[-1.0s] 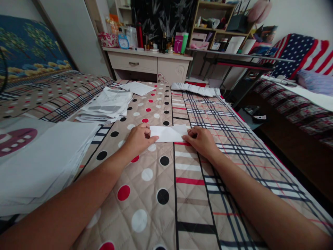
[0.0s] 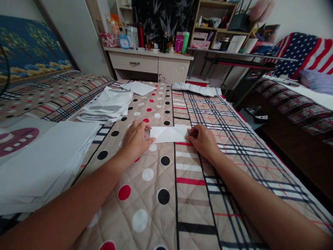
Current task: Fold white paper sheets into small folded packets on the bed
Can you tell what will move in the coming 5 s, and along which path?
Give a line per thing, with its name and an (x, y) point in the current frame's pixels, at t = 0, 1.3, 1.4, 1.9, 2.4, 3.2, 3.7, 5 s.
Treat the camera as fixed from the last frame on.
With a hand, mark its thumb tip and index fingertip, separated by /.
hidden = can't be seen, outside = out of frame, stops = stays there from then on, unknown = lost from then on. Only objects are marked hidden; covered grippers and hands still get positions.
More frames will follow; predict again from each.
right hand: (187, 137)/(190, 134) (168, 158)/(182, 134) (168, 158)/(181, 134) (169, 157)/(179, 134) (177, 147)/(180, 135) (178, 150)/(180, 148) (178, 151)/(179, 145) (179, 149)/(179, 144)

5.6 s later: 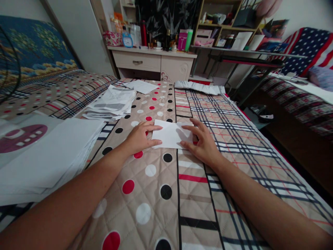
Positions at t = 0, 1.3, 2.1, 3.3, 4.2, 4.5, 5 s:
white folded paper sheet: (171, 135) (167, 141) (171, 143) stops
left hand: (161, 142)/(162, 128) (158, 137)/(161, 132) (162, 140)/(166, 140) (161, 138)/(164, 137) (160, 140)/(163, 136) (160, 140)/(170, 136) (161, 139)/(167, 138)
right hand: (181, 142)/(182, 129) (175, 146)/(174, 139) (177, 140)/(176, 133) (177, 142)/(169, 143) stops

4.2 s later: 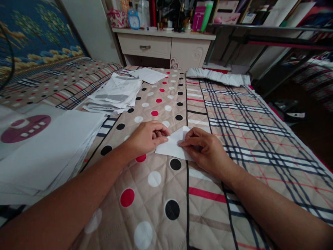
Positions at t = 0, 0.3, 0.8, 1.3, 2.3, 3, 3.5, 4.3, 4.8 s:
white folded paper sheet: (176, 145) (176, 145) (177, 146) (185, 145) (178, 147) (178, 146) (193, 144) (181, 151) (175, 146)
left hand: (167, 140)/(170, 136) (167, 140)/(179, 137) (168, 139)/(176, 139) (168, 139)/(181, 137) (167, 140)/(175, 141) (161, 140)/(174, 140) (172, 147)/(185, 146) (162, 141)/(174, 152) (182, 156)/(180, 148)
right hand: (188, 147)/(177, 147) (189, 147)/(178, 147) (189, 147)/(178, 147) (195, 134)/(192, 130) (181, 134)/(181, 131) (182, 141)/(183, 129) (205, 126)/(204, 124) (201, 144)/(193, 136) (192, 142)/(190, 143)

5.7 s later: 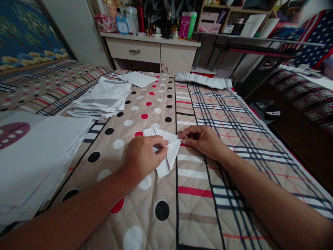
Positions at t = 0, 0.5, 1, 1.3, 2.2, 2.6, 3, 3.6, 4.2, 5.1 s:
white folded paper sheet: (165, 151) (165, 149) (165, 148) (165, 149) (167, 146) (168, 146) (168, 150) (168, 151) (167, 148) (167, 144)
left hand: (164, 147)/(166, 150) (165, 147)/(166, 150) (164, 144)/(166, 143) (165, 144)/(166, 142) (169, 150)/(169, 149) (169, 149)/(169, 148) (173, 146)/(167, 144) (171, 143)/(167, 146) stops
right hand: (180, 141)/(179, 139) (179, 140)/(180, 141) (177, 142)/(180, 141) (173, 145)/(181, 141) (179, 136)/(182, 136) (183, 137)/(182, 137) stops

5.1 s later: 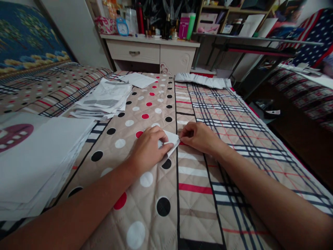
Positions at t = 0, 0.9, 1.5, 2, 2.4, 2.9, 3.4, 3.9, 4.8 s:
white folded paper sheet: (168, 143) (168, 151) (173, 148) (177, 162) (175, 162) (174, 170) (173, 172) (167, 153) (168, 154)
left hand: (170, 143)/(166, 144) (172, 149)/(167, 132) (172, 134)/(168, 147) (174, 139)/(173, 149) (173, 141)/(171, 150) (176, 147)/(173, 157) (182, 156)/(173, 160) (172, 140)/(169, 146) (174, 146)/(173, 145)
right hand: (183, 139)/(182, 140) (176, 137)/(181, 136) (179, 132)/(178, 135) (179, 138)/(180, 141) (177, 142)/(178, 143) (174, 143)/(179, 148) (173, 143)/(179, 149) (174, 137)/(182, 148) (177, 137)/(188, 151)

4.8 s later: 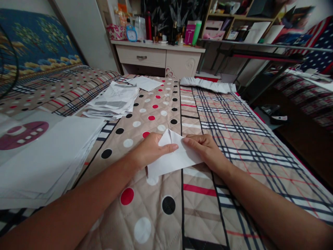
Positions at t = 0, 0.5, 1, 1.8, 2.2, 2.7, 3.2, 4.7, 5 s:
white folded paper sheet: (173, 155) (176, 166) (176, 166) (177, 166) (181, 158) (174, 142) (181, 146) (176, 158) (176, 156)
left hand: (179, 147)/(178, 147) (180, 159)/(172, 162) (180, 160)/(173, 161) (181, 160)/(174, 160) (180, 154)/(174, 151) (172, 138)/(171, 132) (174, 149)/(177, 149) (169, 146)/(170, 151) (169, 146)/(173, 145)
right hand: (183, 139)/(193, 153) (180, 145)/(182, 150) (179, 144)/(180, 148) (176, 140)/(180, 146) (184, 135)/(189, 144) (190, 144)/(191, 153) (193, 137)/(198, 140) (189, 151)/(188, 156) (190, 149)/(184, 148)

